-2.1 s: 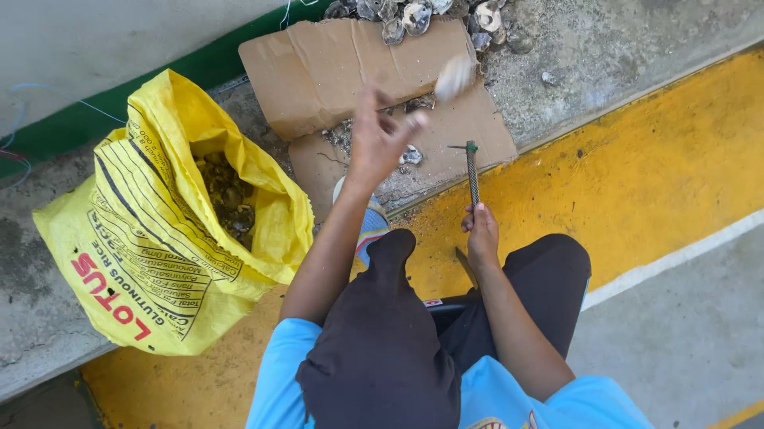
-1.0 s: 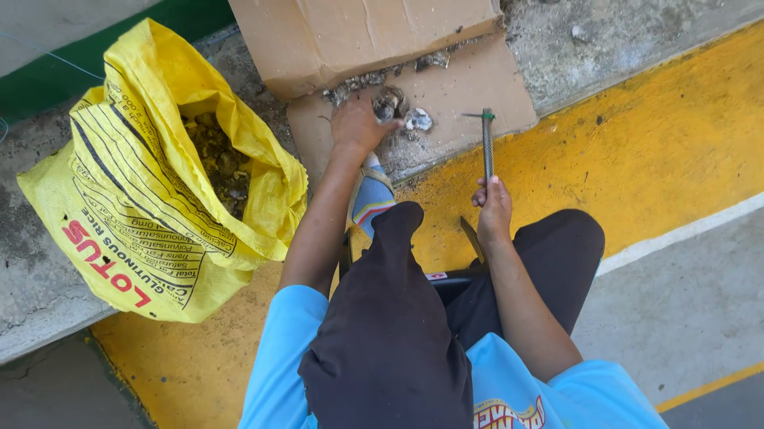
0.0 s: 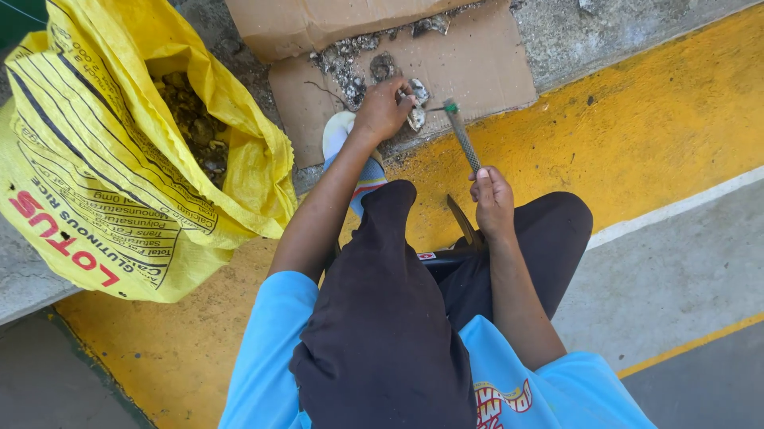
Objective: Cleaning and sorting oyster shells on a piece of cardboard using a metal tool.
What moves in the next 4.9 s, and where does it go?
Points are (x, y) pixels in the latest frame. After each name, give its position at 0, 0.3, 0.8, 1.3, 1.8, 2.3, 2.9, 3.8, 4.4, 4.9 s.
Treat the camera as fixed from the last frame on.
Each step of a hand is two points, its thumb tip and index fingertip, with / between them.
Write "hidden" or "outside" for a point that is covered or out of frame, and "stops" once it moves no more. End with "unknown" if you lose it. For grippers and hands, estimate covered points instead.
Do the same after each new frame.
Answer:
metal rod pick with a nail and green binding: (463, 141) (452, 147) (449, 152) (474, 143) (450, 146) (441, 159) (489, 158) (502, 127) (485, 127) (464, 129)
cream and brown oyster shell: (414, 116) (416, 118) (413, 119) (413, 110) (415, 117) (413, 123) (414, 134) hidden hidden hidden
round gray-brown oyster shell: (383, 67) (383, 67) (383, 67) (383, 67) (383, 67) (383, 67) (383, 67) (400, 77) (375, 75) (375, 75)
left hand: (415, 100)/(409, 94) (412, 98)/(405, 95) (410, 100)/(403, 96) (408, 102)/(400, 99) (411, 102)/(401, 98) (409, 102)/(400, 98) (406, 101)/(401, 100) (404, 99)/(401, 61) (424, 101)/(422, 80) (419, 102)/(416, 94)
right hand: (485, 169)/(472, 177) (470, 174)/(465, 181) (470, 181)/(468, 179) (467, 184)/(466, 183) (459, 185)/(460, 182) (465, 187)/(465, 184) (493, 190)/(487, 187) (506, 163)/(488, 168) (493, 161)/(479, 168) (474, 162)/(472, 164)

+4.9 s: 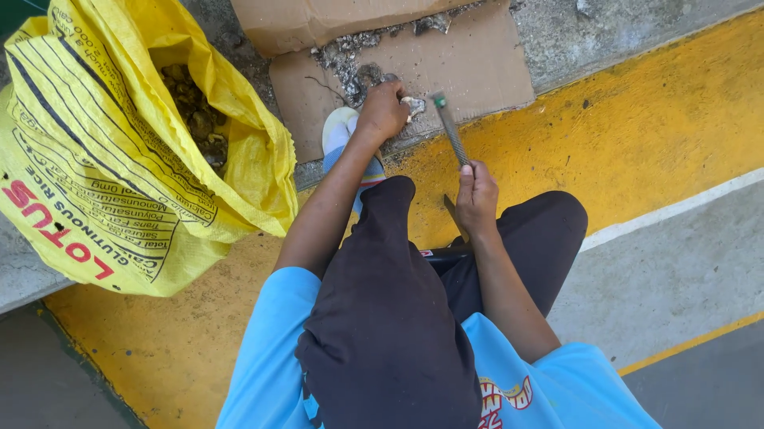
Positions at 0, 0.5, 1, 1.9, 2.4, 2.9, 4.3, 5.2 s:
metal rod pick with a nail and green binding: (452, 133) (439, 147) (476, 138) (451, 137) (485, 123) (485, 120) (469, 108) (485, 136)
bluish-white oyster shell with dark back: (413, 107) (409, 115) (406, 106) (409, 108) (409, 96) (407, 102) (411, 76) (414, 117)
left hand: (407, 105)/(404, 97) (403, 103)/(396, 88) (399, 115)/(394, 105) (408, 111)/(397, 90) (403, 110)/(395, 90) (400, 111)/(392, 94) (394, 125)/(394, 100) (407, 111)/(402, 99)
right hand: (462, 167)/(460, 168) (461, 173)/(460, 172) (472, 181)/(467, 179) (466, 179)/(466, 178) (468, 174)/(463, 177) (466, 172)/(459, 173) (456, 169)/(453, 168) (484, 167)/(476, 169)

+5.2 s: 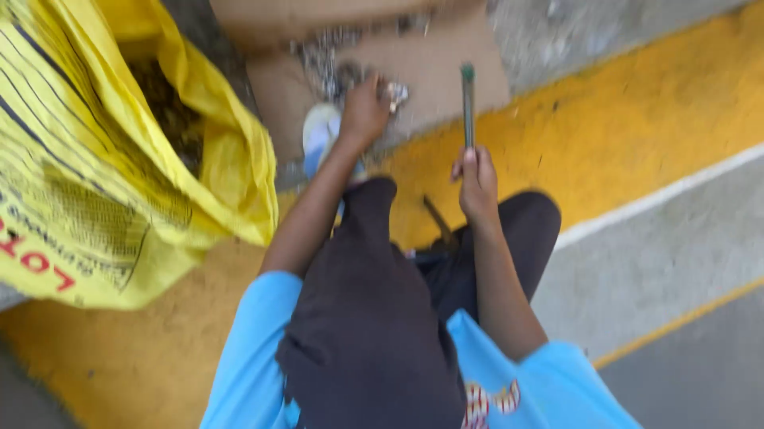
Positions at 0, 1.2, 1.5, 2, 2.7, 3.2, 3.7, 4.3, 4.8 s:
metal rod pick with a nail and green binding: (468, 111) (531, 88) (524, 89) (454, 103) (444, 106) (453, 100) (428, 119) (428, 116) (428, 112)
left hand: (388, 86)/(383, 74) (397, 126)/(394, 94) (398, 110)/(394, 83) (399, 110)/(397, 83) (399, 112)/(393, 90) (398, 111)/(391, 89) (398, 111)/(393, 86) (400, 111)/(393, 87) (401, 116)/(394, 93)
right hand: (467, 142)/(459, 145) (557, 94)/(549, 95) (497, 124)/(500, 121) (463, 144)/(470, 118) (451, 157)/(458, 131) (451, 151)/(454, 124) (443, 153)/(444, 126) (436, 151)/(438, 123) (442, 147)/(450, 118)

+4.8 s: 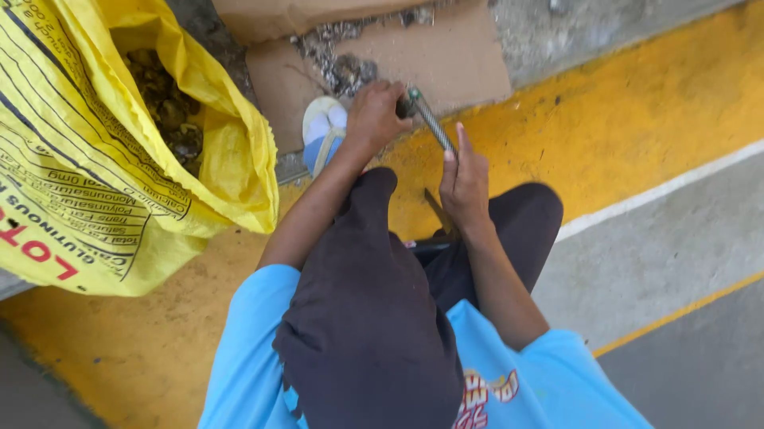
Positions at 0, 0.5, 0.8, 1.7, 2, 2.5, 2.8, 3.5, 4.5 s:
metal rod pick with a nail and green binding: (432, 123) (494, 113) (496, 126) (456, 130) (453, 131) (438, 141) (435, 142) (462, 135) (442, 151)
round gray-brown oyster shell: (347, 67) (347, 67) (358, 71) (386, 80) (394, 100) (394, 109) (384, 117) (385, 110) (390, 121)
left hand: (405, 126)/(398, 103) (407, 121)/(402, 97) (412, 22)/(393, 2) (377, 81)/(376, 79) (386, 106)/(375, 97) (388, 107)/(382, 95) (382, 114)/(372, 107) (381, 117)/(368, 102) (388, 114)/(377, 100)
right hand: (446, 156)/(454, 128) (495, 161)/(498, 140) (500, 164)/(497, 148) (462, 165)/(450, 162) (457, 166)/(449, 162) (445, 175)/(451, 164) (443, 176)/(451, 164) (447, 180)/(453, 166) (451, 186)/(459, 171)

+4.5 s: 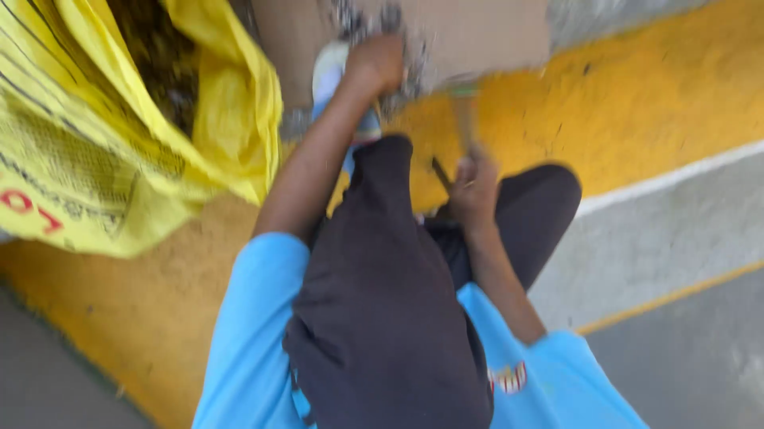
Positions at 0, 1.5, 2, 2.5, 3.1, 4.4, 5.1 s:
metal rod pick with a nail and green binding: (466, 122) (447, 107) (455, 105) (436, 116) (444, 115) (458, 93) (458, 104)
round gray-brown oyster shell: (409, 81) (402, 76) (405, 75) (406, 75) (407, 78) (406, 62) (409, 73)
left hand: (407, 71)/(396, 54) (395, 98)/(398, 61) (400, 95)/(398, 64) (400, 86)/(397, 62) stops
right hand: (470, 161)/(481, 145) (453, 147)/(457, 134) (459, 148)/(465, 132) (457, 152)/(464, 136) (463, 150)/(473, 134) (460, 149)/(472, 134) (462, 142)/(468, 128)

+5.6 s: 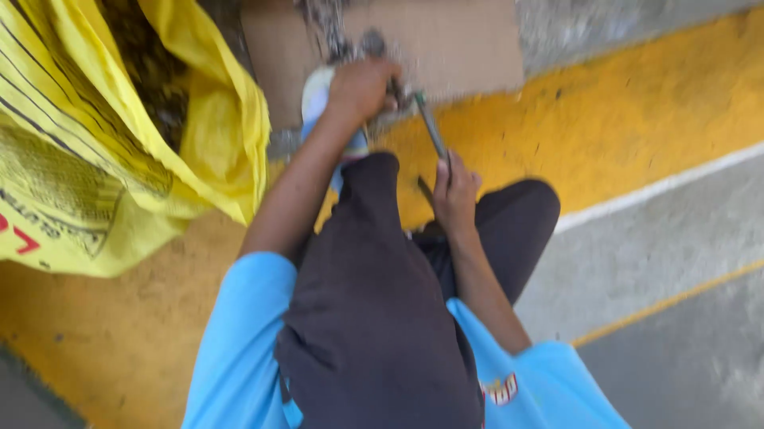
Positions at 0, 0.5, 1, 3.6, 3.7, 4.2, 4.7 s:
metal rod pick with a nail and green binding: (431, 127) (476, 104) (487, 120) (557, 130) (557, 123) (553, 118) (561, 93)
round gray-brown oyster shell: (399, 92) (397, 86) (415, 81) hidden hidden hidden hidden
left hand: (397, 94)/(396, 68) (392, 103)/(389, 82) (411, 87)/(398, 84) (133, 97)/(104, 62) (128, 93)/(96, 59) (176, 61)/(154, 42) (184, 86)/(164, 77)
right hand: (451, 162)/(461, 146) (471, 159)/(481, 144) (486, 158)/(477, 148) (549, 164)/(536, 152) (547, 161)/(535, 149) (548, 158)/(535, 145) (561, 132)/(544, 124)

